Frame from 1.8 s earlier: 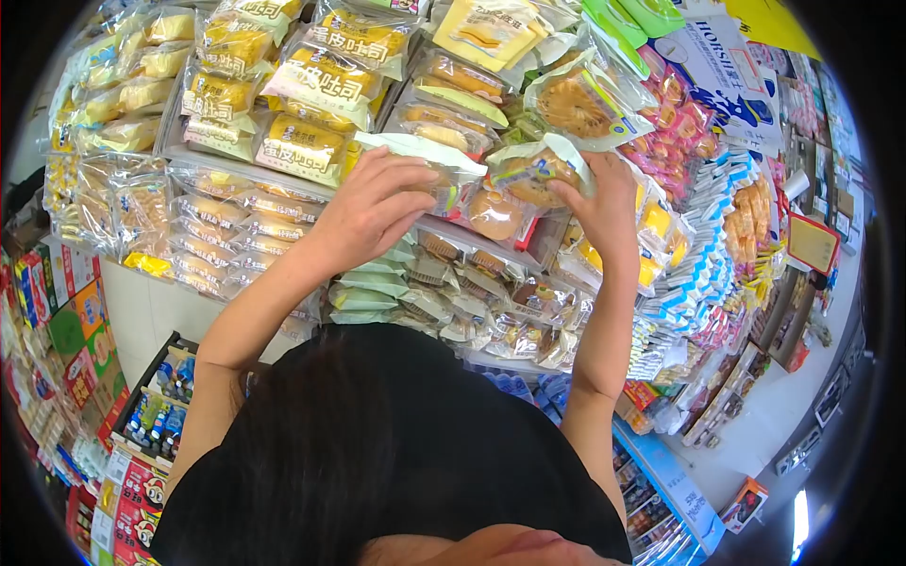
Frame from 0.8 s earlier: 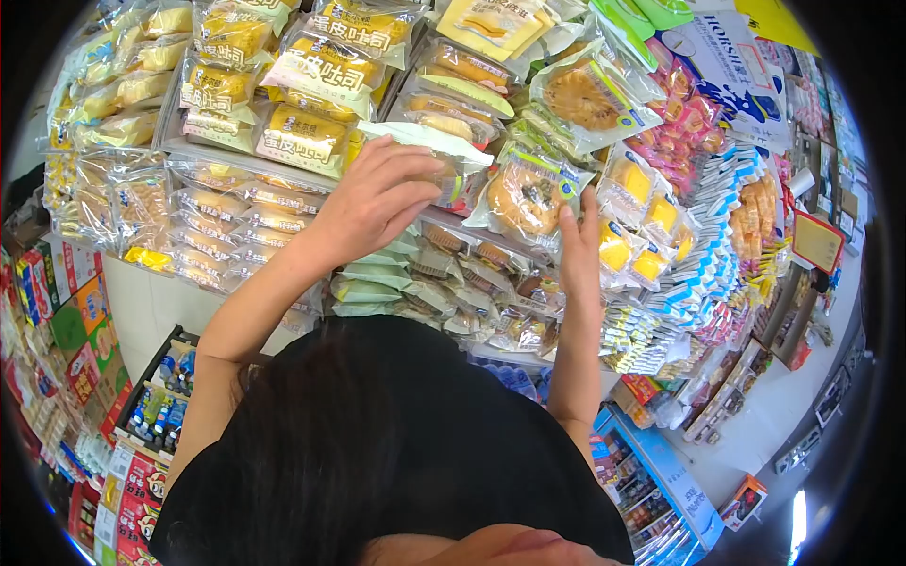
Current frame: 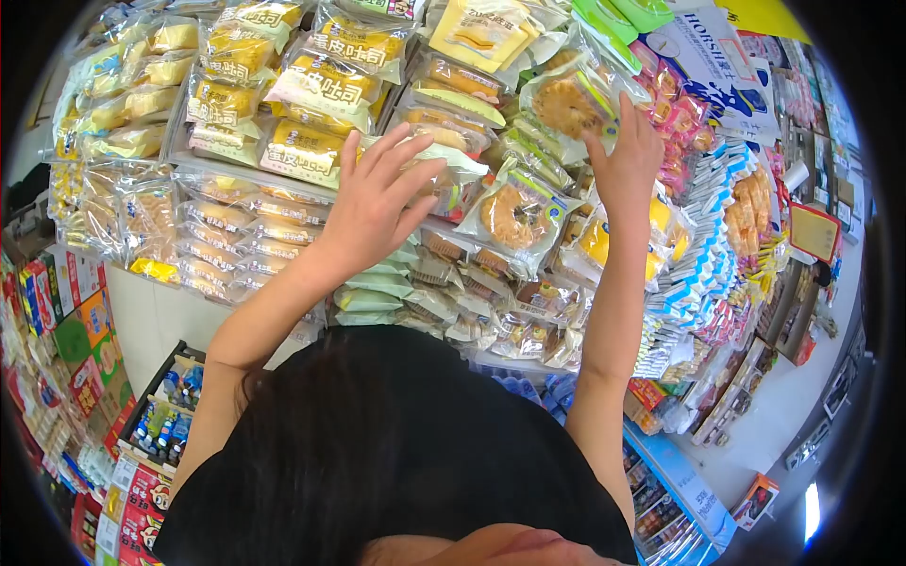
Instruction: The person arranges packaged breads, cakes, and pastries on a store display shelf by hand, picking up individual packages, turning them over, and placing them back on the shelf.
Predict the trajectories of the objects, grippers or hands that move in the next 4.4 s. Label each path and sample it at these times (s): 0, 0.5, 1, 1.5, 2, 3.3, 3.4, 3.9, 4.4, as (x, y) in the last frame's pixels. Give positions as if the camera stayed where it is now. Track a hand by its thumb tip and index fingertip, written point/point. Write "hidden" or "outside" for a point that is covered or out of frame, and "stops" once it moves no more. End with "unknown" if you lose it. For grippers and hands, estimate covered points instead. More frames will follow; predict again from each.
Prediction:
seeded bagel in clear and pale green wrapper: (573, 105) (579, 146) (606, 153) (560, 139) (555, 136) (559, 144) stops
left hand: (422, 199)/(441, 163) (438, 220)/(455, 204) (423, 219)/(442, 208) (421, 216)/(438, 204) (424, 215)/(441, 202) (391, 368)/(391, 360) (387, 370)/(387, 361) (392, 365)/(393, 357) (400, 355)/(396, 352)
right hand: (592, 133)/(622, 98) (620, 174)/(629, 170) (639, 189)/(636, 191) (596, 168)/(596, 175) (569, 164)/(598, 143) (518, 351)/(537, 343) (516, 348)/(535, 340) (515, 349)/(533, 339) (510, 369)/(524, 361)

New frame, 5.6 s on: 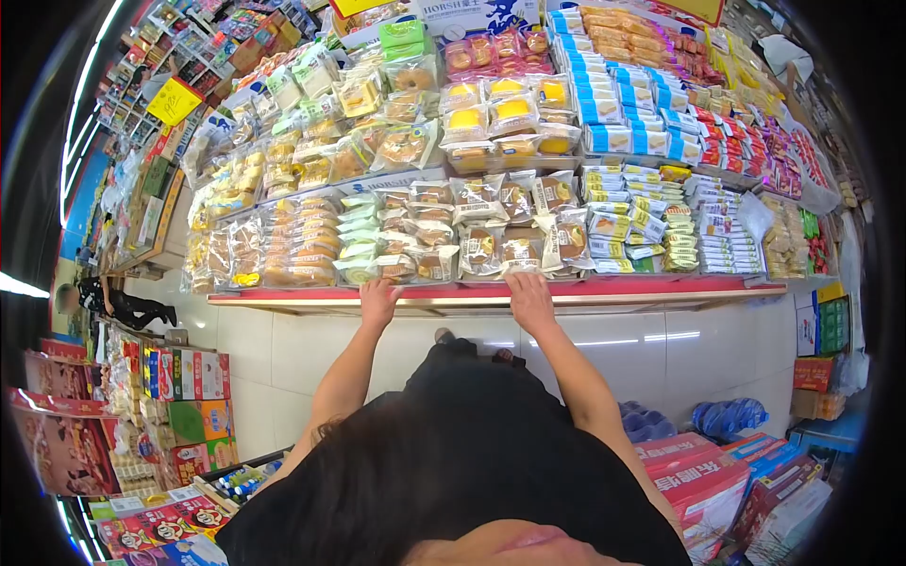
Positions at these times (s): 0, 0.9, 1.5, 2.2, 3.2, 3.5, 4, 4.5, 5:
left hand: (402, 289)/(392, 283) (404, 293)/(394, 283) (401, 289)/(391, 279) (400, 292)/(392, 281) (509, 180)/(499, 156) (579, 117)/(564, 105) (597, 96)/(577, 95) (603, 107)/(572, 99) (601, 102)/(572, 93)
right hand: (517, 292)/(509, 277) (516, 292)/(507, 278) (512, 289)/(503, 272) (514, 288)/(506, 272) (650, 182)/(643, 173) (645, 149)/(644, 131) (619, 113)/(630, 94) (621, 111)/(630, 88) (614, 100)/(620, 81)

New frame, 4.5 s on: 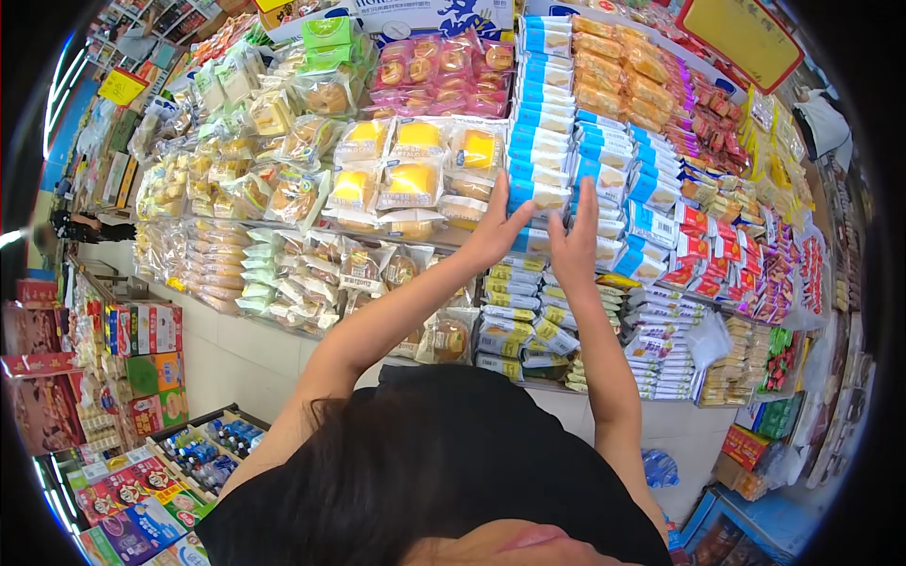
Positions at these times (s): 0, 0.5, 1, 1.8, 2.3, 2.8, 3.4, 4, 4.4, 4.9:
left hand: (530, 204)/(500, 171) (532, 195)/(503, 161) (489, 174)/(479, 136) (436, 85)/(431, 57) (421, 101)/(424, 73) (478, 79)/(481, 54) (467, 72)/(461, 52) (461, 75)/(465, 59) (487, 70)/(486, 53) (495, 58)/(482, 49)
right hand: (556, 213)/(587, 180) (553, 192)/(578, 162) (555, 191)/(571, 162) stops

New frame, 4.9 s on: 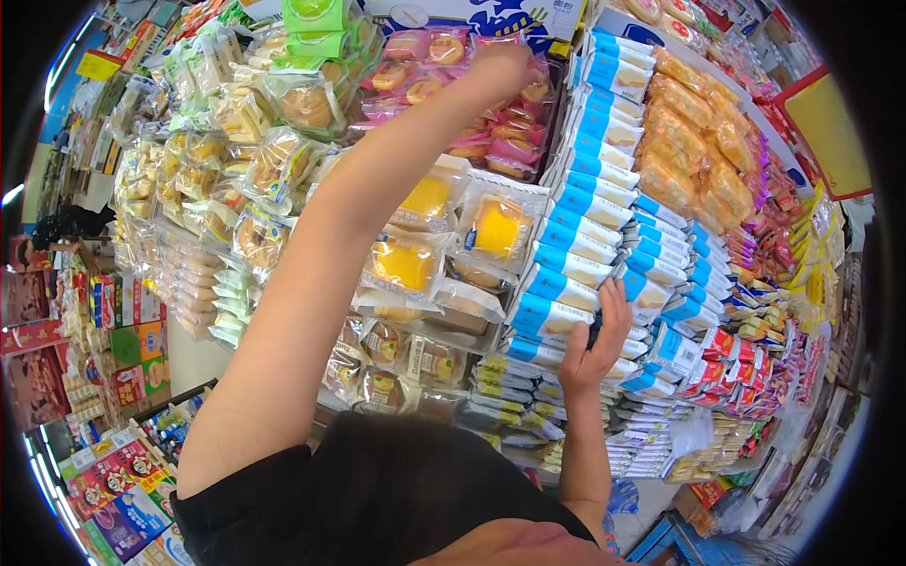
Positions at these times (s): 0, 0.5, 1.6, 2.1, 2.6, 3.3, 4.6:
left hand: (539, 78)/(524, 60) (499, 55)/(500, 38) (410, 57)/(390, 45) (415, 55)/(394, 38) (371, 276)/(377, 249) (393, 439)/(395, 430) (401, 443)/(403, 438)

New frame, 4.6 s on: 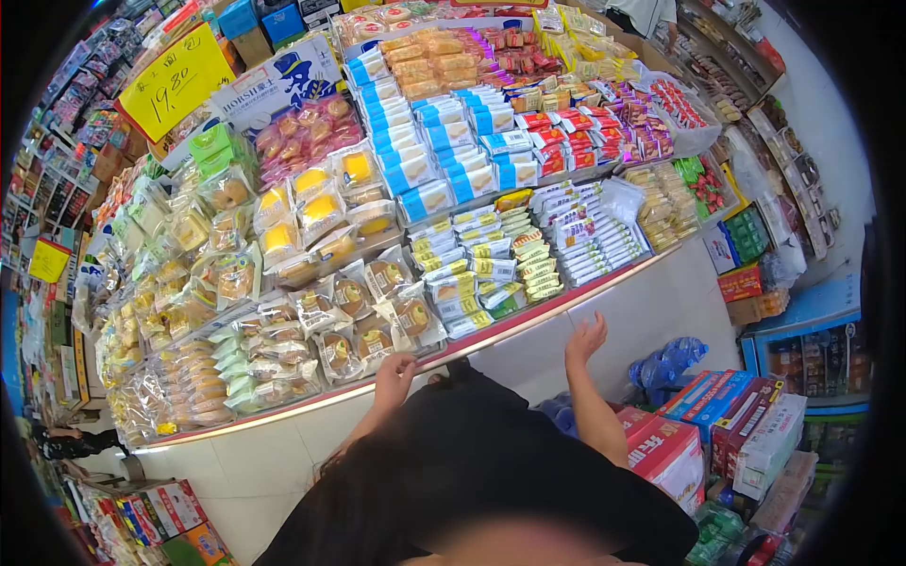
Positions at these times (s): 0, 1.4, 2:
right hand: (583, 320)/(596, 312) (548, 385)/(551, 383) (602, 369)/(601, 368)

